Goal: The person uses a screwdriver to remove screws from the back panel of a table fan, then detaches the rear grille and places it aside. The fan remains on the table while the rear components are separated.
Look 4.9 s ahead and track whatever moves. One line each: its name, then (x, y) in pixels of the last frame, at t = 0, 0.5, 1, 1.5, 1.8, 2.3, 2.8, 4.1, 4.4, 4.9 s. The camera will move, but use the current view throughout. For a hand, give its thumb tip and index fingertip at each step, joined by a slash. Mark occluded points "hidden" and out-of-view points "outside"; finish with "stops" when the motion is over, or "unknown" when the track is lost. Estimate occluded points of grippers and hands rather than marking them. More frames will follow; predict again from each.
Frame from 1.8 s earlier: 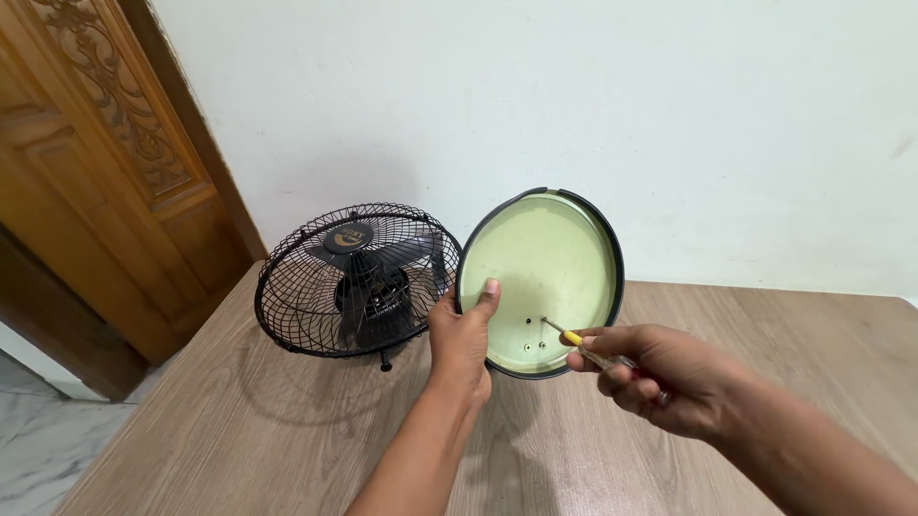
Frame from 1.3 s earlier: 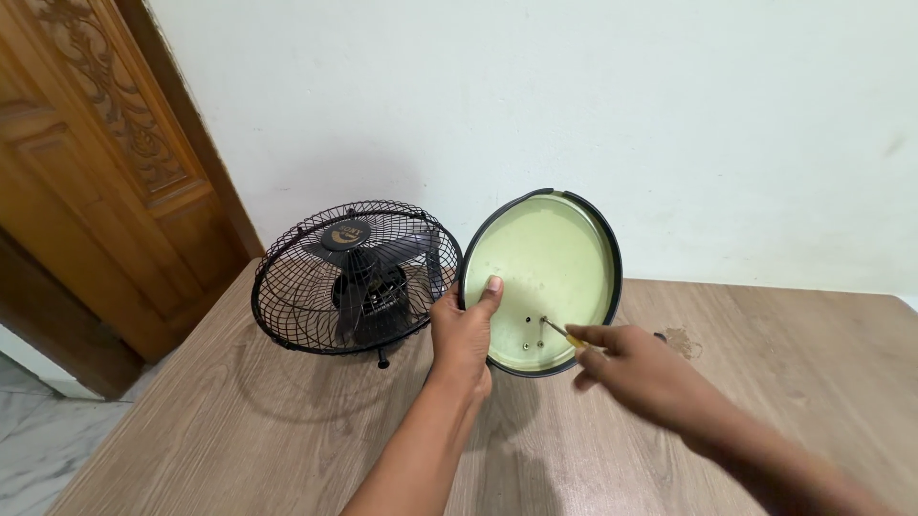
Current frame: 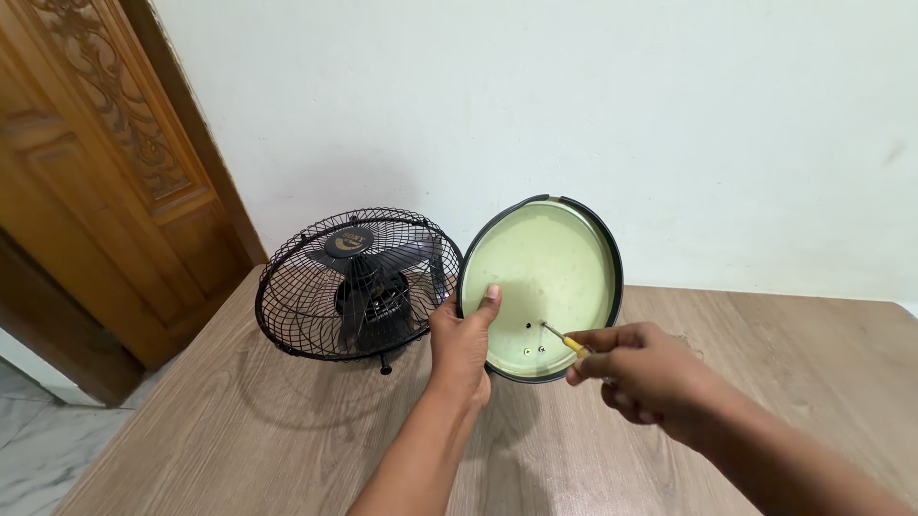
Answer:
left hand: (498, 287)/(498, 287) (491, 288)/(492, 283) (495, 280)/(498, 277) (491, 293)/(488, 292) (503, 316)/(491, 310) (520, 331)/(521, 323) (527, 331)/(528, 326) (532, 344)/(535, 339) (515, 334)/(521, 327) (513, 331)/(518, 327)
right hand: (587, 372)/(570, 349) (591, 344)/(569, 331) (595, 372)/(581, 348) (596, 353)/(578, 363) (592, 352)/(577, 361) (612, 334)/(594, 346) (624, 357)/(612, 341) (623, 393)/(611, 386) (594, 353)/(596, 359) (598, 363)/(572, 335)

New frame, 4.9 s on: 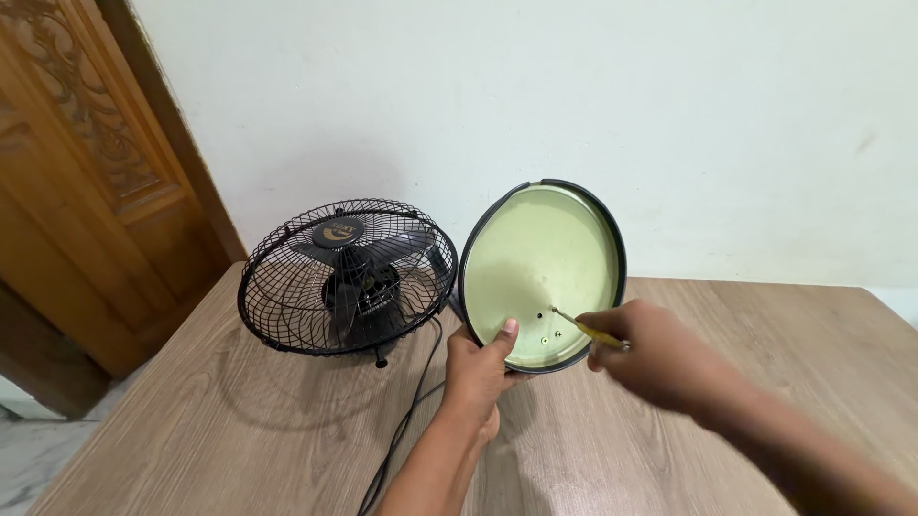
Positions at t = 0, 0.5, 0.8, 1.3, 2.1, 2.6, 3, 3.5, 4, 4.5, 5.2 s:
left hand: (514, 319)/(517, 316) (502, 318)/(506, 313) (506, 316)/(509, 312) (499, 319)/(501, 313) (502, 319)/(504, 312) (498, 318)/(500, 314) (498, 319)/(501, 313) (495, 323)/(498, 317) (506, 330)/(506, 324) (499, 324)/(498, 322) (503, 332)/(501, 329)
right hand: (599, 350)/(571, 322) (599, 311)/(573, 314) (591, 345)/(584, 323) (599, 343)/(583, 336) (596, 341)/(584, 332) (597, 325)/(570, 325) (594, 356)/(587, 335) (607, 335)/(581, 342) (587, 330)/(576, 335) (583, 353)/(568, 328) (585, 359)/(569, 330)

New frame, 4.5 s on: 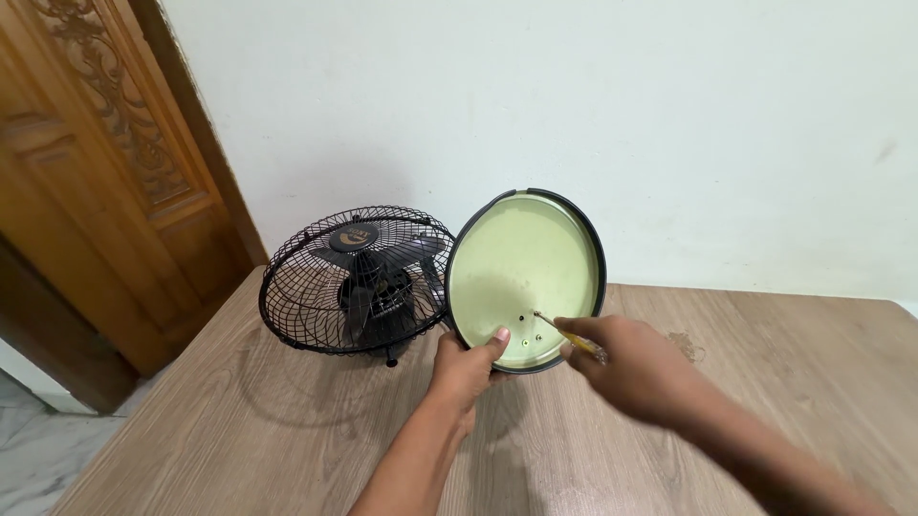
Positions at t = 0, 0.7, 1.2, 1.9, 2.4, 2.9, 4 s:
right hand: (587, 359)/(573, 335) (589, 365)/(574, 337) (581, 348)/(562, 337) (584, 324)/(559, 330) (561, 345)/(565, 324) (571, 352)/(554, 329) (590, 335)/(598, 339)

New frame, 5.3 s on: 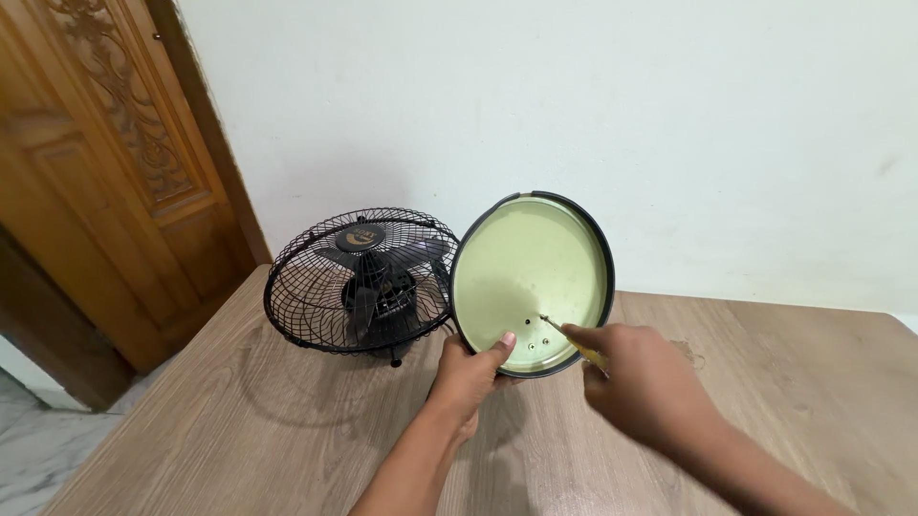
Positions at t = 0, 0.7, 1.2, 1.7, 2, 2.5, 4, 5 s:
right hand: (595, 359)/(587, 342) (594, 358)/(590, 346) (584, 334)/(561, 340) (597, 338)/(569, 352) (586, 354)/(577, 340) (582, 356)/(575, 343) (618, 365)/(591, 330) (549, 303)/(570, 314)

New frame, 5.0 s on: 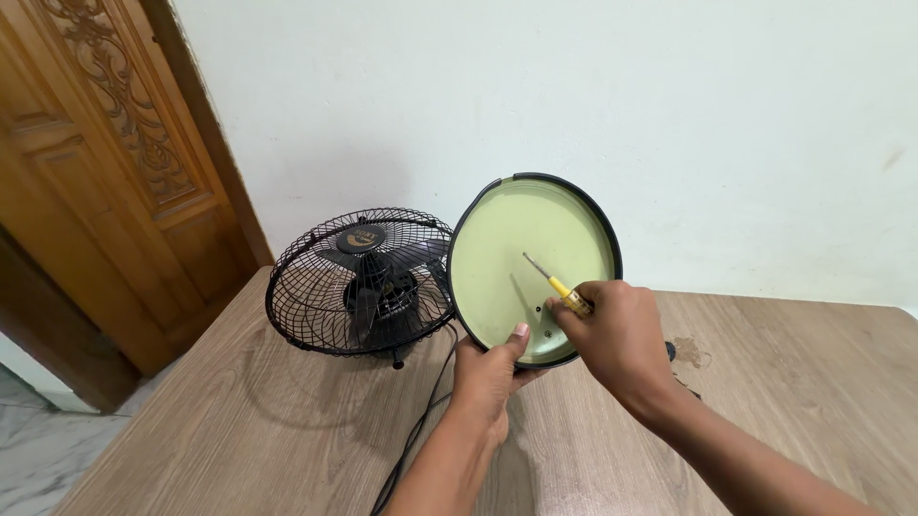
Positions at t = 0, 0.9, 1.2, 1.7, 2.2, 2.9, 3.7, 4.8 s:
left hand: (524, 325)/(526, 320) (521, 338)/(518, 331) (523, 345)/(521, 338) (525, 342)/(523, 338) (522, 334)/(520, 327) (519, 337)/(518, 332) (517, 341)/(517, 334) (515, 344)/(514, 338)
right hand: (551, 301)/(572, 312) (691, 418)/(696, 419) (688, 432)/(696, 435) (692, 381)/(691, 370) (589, 382)/(593, 356) (608, 363)/(596, 383) (598, 386)/(586, 373) (598, 384)/(590, 367)

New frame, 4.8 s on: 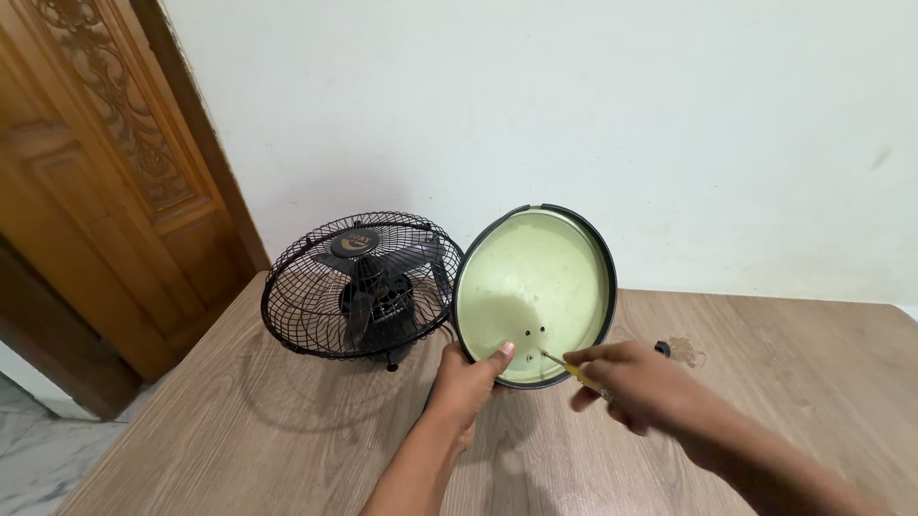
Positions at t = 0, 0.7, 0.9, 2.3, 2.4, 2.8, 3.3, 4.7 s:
right hand: (593, 383)/(585, 367) (599, 382)/(585, 367) (601, 376)/(579, 371) (599, 406)/(580, 382) (598, 384)/(568, 370) (598, 394)/(578, 361) (600, 359)/(569, 364) (583, 389)/(569, 368)

